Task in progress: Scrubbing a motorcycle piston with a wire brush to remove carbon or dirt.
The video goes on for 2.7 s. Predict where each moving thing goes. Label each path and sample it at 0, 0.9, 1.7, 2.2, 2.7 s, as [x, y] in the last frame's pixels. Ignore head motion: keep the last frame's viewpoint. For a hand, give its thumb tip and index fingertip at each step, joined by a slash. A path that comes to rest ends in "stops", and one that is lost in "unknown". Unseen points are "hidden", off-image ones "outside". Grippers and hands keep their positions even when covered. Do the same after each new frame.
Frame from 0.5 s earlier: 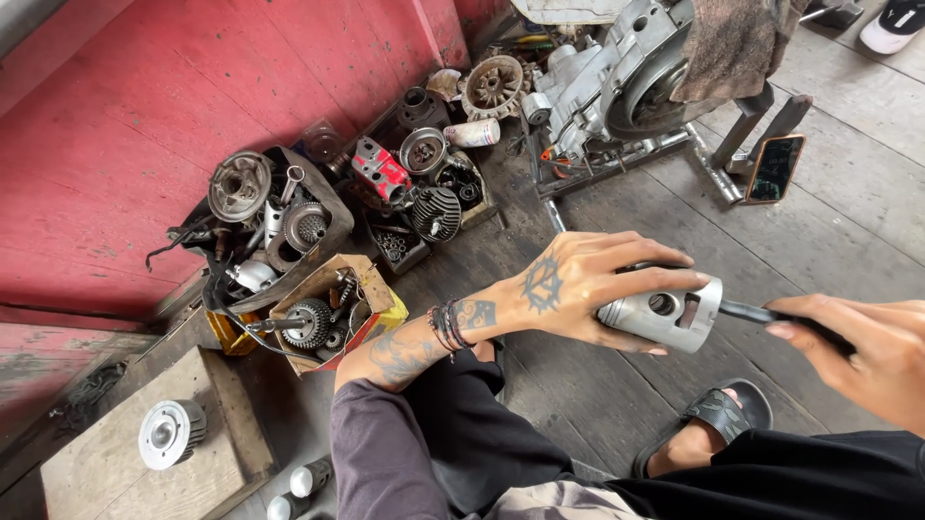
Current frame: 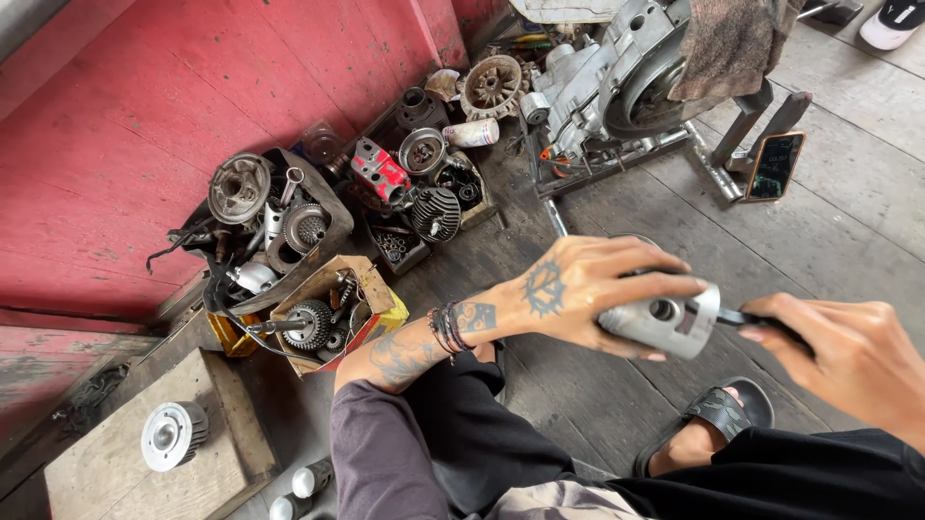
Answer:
silver motorcycle piston: [663, 318] [656, 314] [649, 324] [652, 308] [646, 307]
black-handled wire brush: [740, 319] [746, 320] [754, 339] [755, 337] [734, 318]
left hand: [657, 347]/[699, 284] [655, 349]/[690, 279] [639, 365]/[680, 300] [649, 351]/[684, 284] [645, 343]/[670, 287]
right hand: [760, 337]/[755, 317] [756, 335]/[758, 323] [782, 352]/[767, 333] [780, 359]/[756, 329] [778, 342]/[763, 322]

